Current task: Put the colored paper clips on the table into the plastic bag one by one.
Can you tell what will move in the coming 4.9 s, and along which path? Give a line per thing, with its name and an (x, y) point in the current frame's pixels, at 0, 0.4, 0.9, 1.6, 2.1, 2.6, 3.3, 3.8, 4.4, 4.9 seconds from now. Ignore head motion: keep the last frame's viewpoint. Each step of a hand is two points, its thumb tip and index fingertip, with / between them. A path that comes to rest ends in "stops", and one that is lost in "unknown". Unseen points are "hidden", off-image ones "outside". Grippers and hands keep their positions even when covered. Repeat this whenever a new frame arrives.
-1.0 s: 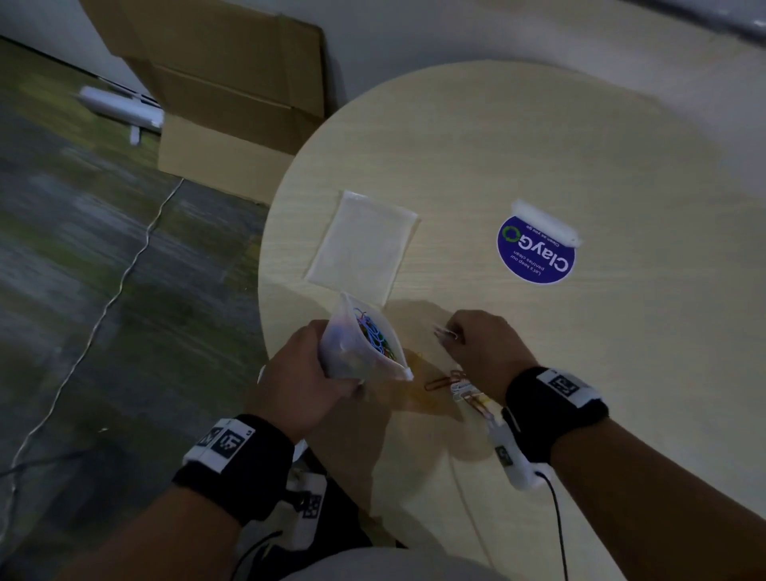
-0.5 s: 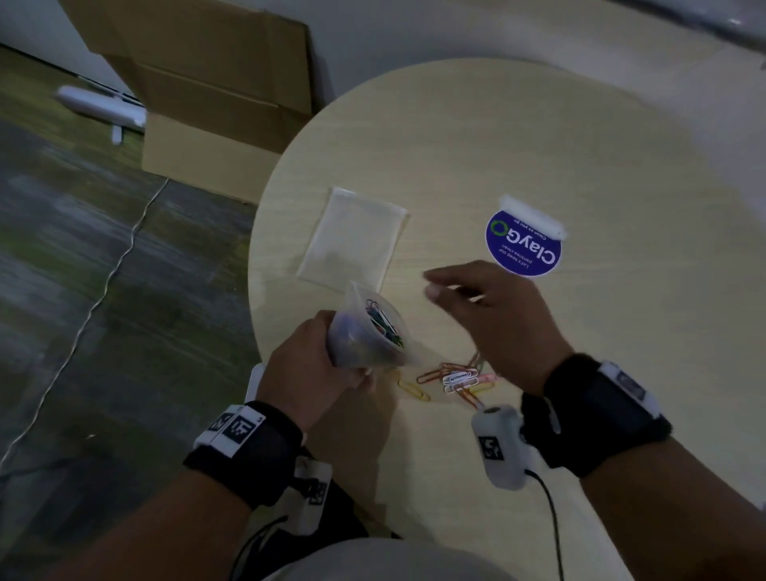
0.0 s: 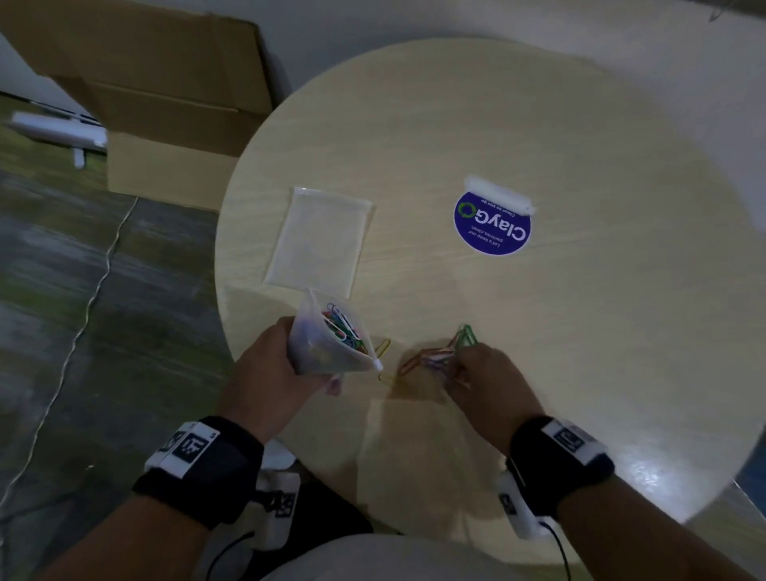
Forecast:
translucent zip bag of paper clips: (329, 340) (329, 340) (332, 340) (347, 332) (321, 338) (321, 338) (333, 332) (313, 338) (302, 345) (303, 342)
bunch of white and pink paper clips: (439, 357) (432, 352) (429, 346) (362, 312) hidden hidden hidden hidden hidden hidden
bunch of orange-red paper clips: (414, 361) (414, 361) (414, 361) (414, 361) (414, 361) (386, 339) (321, 315) hidden hidden hidden
green paper clip: (467, 337) hidden hidden hidden hidden hidden hidden (445, 362) (431, 332) (431, 332)
left hand: (340, 380)/(317, 339) (339, 378)/(317, 335) (340, 376)/(317, 334) (356, 364)/(333, 326) (328, 379)/(306, 334) (330, 376)/(305, 331) (337, 370)/(315, 328) (323, 375)/(302, 332) (312, 383)/(291, 342) (313, 379)/(293, 343)
right hand: (447, 385)/(452, 381) (439, 377)/(442, 339) (441, 356)/(443, 354) (374, 323)/(376, 322) (424, 340)/(439, 325) (409, 350)/(401, 342) (351, 309)/(350, 291) (444, 375)/(446, 360) (402, 387)/(384, 381) (430, 359)/(448, 315)

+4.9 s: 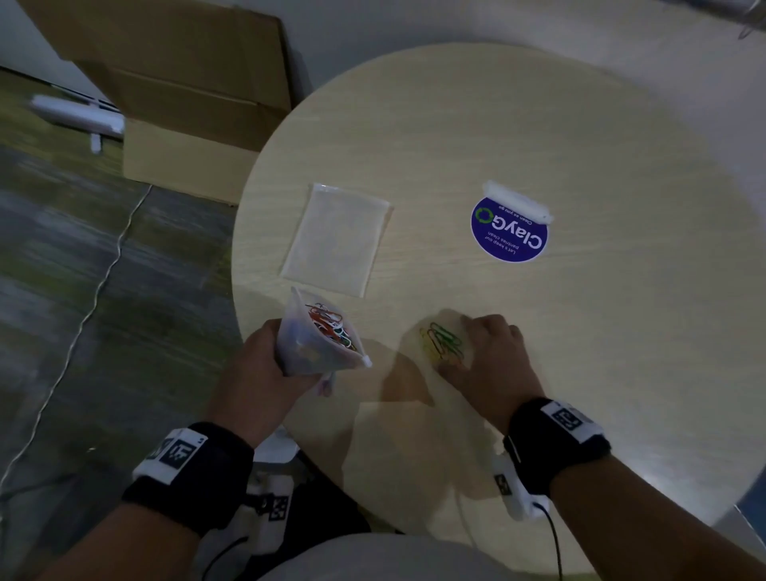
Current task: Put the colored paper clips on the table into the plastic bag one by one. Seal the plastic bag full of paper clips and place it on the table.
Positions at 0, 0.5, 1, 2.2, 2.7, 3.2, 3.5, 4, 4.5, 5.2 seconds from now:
translucent zip bag of paper clips: (317, 338) (331, 341) (355, 335) (330, 328) (337, 328) (360, 320) (375, 320) (394, 330) (422, 319) (431, 317)
green paper clip: (445, 337) (432, 347) (449, 301) hidden hidden hidden hidden hidden hidden hidden
yellow paper clip: (432, 345) (432, 345) (432, 345) hidden hidden (393, 287) (387, 304) hidden hidden hidden
yellow paper clip: (426, 340) (425, 343) (444, 298) hidden hidden hidden hidden hidden hidden hidden
red paper clip: (438, 344) (438, 344) (438, 344) hidden hidden (397, 289) (383, 299) hidden hidden hidden
left hand: (325, 375)/(307, 339) (340, 382)/(319, 332) (357, 376)/(335, 327) (338, 368)/(317, 331) (343, 368)/(320, 325) (361, 360)/(342, 323) (375, 358)/(354, 325) (381, 309)/(380, 270) (387, 288)/(398, 285) (401, 282)/(416, 256)
right hand: (442, 363)/(461, 319) (438, 350)/(438, 347) (450, 311)/(451, 306) (429, 365)/(425, 365) (416, 360)/(410, 359) (407, 301)/(400, 295) (408, 290)/(398, 277) (439, 316)/(433, 320) (479, 317)/(479, 320) (445, 291)/(443, 300)

